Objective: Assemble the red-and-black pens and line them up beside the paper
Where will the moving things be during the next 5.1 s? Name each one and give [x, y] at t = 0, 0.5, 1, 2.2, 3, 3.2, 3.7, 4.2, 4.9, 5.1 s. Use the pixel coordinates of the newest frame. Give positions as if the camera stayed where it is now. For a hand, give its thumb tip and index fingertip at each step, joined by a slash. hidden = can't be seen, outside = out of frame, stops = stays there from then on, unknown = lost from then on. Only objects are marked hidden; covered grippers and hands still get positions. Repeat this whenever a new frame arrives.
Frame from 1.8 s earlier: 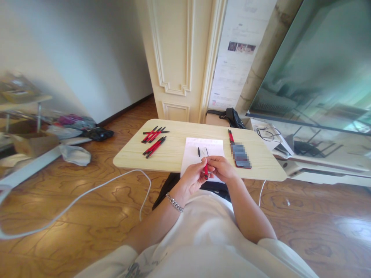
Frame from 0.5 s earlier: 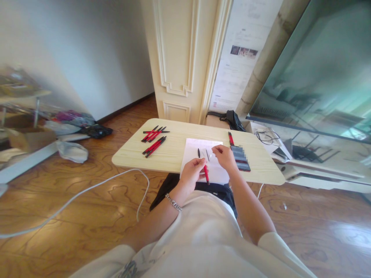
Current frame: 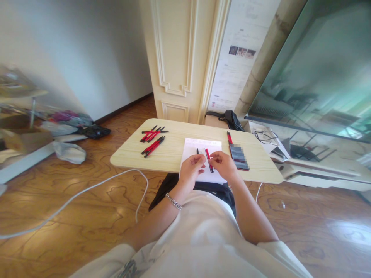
red pen barrel: [209, 161] [215, 157] [215, 157] [216, 157] [199, 159] [199, 161] [200, 161] [203, 160] [201, 163] [200, 162]
left hand: [206, 158]/[204, 158] [206, 160]/[204, 161] [201, 158]/[199, 161] [198, 164]/[198, 166] [201, 157]/[201, 159] [201, 157]/[202, 157] [203, 159]/[202, 160] stops
right hand: [209, 161]/[210, 157] [215, 156]/[215, 155] [224, 152]/[221, 155] [216, 153]/[218, 156] [213, 147]/[211, 148] [212, 153]/[209, 152] [211, 153]/[209, 153] [209, 153]/[206, 153] [208, 151]/[206, 152] [204, 152]/[207, 154]

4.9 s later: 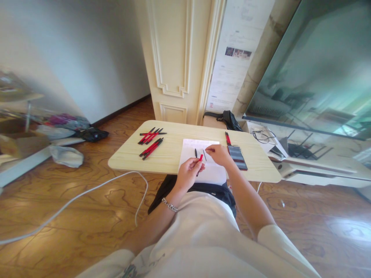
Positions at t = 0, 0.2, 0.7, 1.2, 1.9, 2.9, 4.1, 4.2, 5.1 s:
thin pen ink refill: [205, 155] [205, 156] [205, 150] [212, 141] [206, 150] [202, 150] [208, 154] [208, 154] [207, 156]
right hand: [207, 152]/[205, 152] [203, 153]/[206, 155] [207, 150]/[208, 152] [216, 135]/[214, 135] [205, 150]/[204, 150] [200, 153]/[202, 153] [214, 140]/[212, 142] [214, 140]/[213, 142] [209, 151]/[207, 154]

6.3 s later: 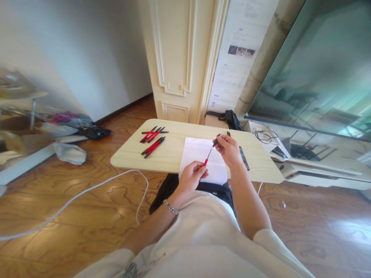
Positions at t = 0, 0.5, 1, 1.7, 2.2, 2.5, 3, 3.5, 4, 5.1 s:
red pen barrel: [205, 164] [205, 165] [205, 164] [206, 170] [207, 169] [209, 172] stops
black pen tip section: [216, 143] [215, 144] [210, 151] [210, 155] [212, 156] [212, 156] [212, 156] [211, 160] stops
left hand: [207, 167]/[206, 167] [207, 167]/[206, 167] [206, 166]/[206, 166] [208, 167]/[209, 170] [213, 173]/[207, 172] [213, 170]/[213, 170] [213, 170]/[212, 171] [213, 173]/[212, 174] [213, 176]/[208, 176] [213, 174]/[209, 175]
right hand: [218, 137]/[218, 138] [218, 138]/[218, 138] [213, 146]/[212, 145] [212, 153]/[210, 151] [208, 158]/[213, 162] [217, 153]/[211, 152] [215, 153]/[210, 152] [213, 155]/[208, 154] [208, 156]/[212, 160] [210, 156]/[208, 160]

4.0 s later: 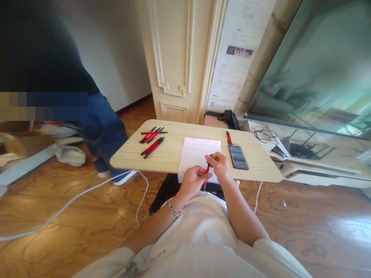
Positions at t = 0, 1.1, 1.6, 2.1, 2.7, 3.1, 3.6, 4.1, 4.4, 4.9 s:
red pen barrel: [206, 173] [206, 172] [205, 172] [197, 158] [228, 151] [230, 155] [232, 155] [235, 152] [233, 142] [229, 143]
black pen tip section: [210, 160] [209, 161] [208, 160] [187, 146] [217, 161] [219, 166] [220, 165] [226, 156] [219, 138] [216, 143]
left hand: [212, 175]/[207, 175] [211, 174]/[208, 175] [210, 173]/[207, 175] [200, 158]/[196, 157] [205, 166]/[202, 161] [204, 164]/[201, 161] [207, 168]/[205, 165] [209, 169]/[208, 165] [205, 159]/[206, 157] [207, 159]/[207, 158]
right hand: [207, 156]/[210, 159] [209, 156]/[207, 159] [210, 155]/[206, 158] [204, 162]/[202, 162] [239, 141]/[233, 144] [241, 144]/[234, 151] [245, 144]/[238, 150] [245, 142]/[236, 149] [238, 136]/[234, 144] [218, 140]/[218, 143]

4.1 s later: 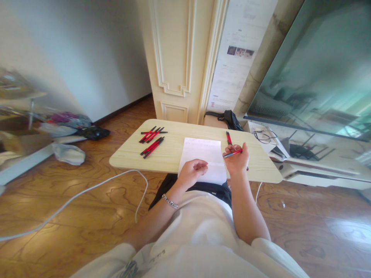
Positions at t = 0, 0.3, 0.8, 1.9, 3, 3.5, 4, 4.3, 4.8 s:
red pen barrel: [235, 152] [233, 142] [230, 143] hidden [228, 144] [218, 140] [207, 140] [203, 142] [203, 142]
black pen tip section: [226, 156] [220, 138] [216, 143] hidden [217, 145] [206, 139] [196, 143] [193, 146] [193, 145]
left hand: [209, 169]/[208, 165] [205, 159]/[206, 157] [208, 159]/[207, 158] [208, 159]/[208, 157] [208, 160]/[206, 159] [209, 160]/[207, 160] [197, 159]/[199, 159] stops
right hand: [245, 142]/[237, 149] [238, 137]/[234, 144] [218, 141]/[218, 143] unknown

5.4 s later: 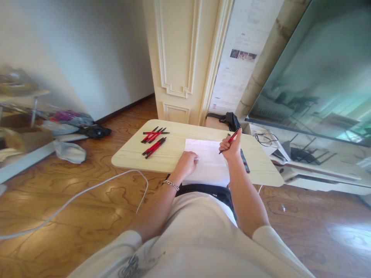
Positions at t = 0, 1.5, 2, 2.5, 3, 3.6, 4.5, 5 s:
red pen barrel: [231, 139] [222, 154] [227, 147] [230, 143] [233, 140] stops
black pen tip section: [222, 151] [213, 139] [221, 137] [227, 136] [232, 135] stops
red-and-black pen: [156, 149] [156, 149] [156, 149] [156, 149] [156, 149] [164, 148] [176, 146] [202, 160]
left hand: [198, 162]/[199, 164] [221, 147]/[218, 150] [217, 152]/[214, 152] [210, 155]/[208, 154] [208, 155]/[206, 154] [164, 149]/[164, 150] [176, 150]/[176, 152] [203, 162]/[200, 163]
right hand: [237, 129]/[228, 140] [220, 159]/[219, 155] unknown

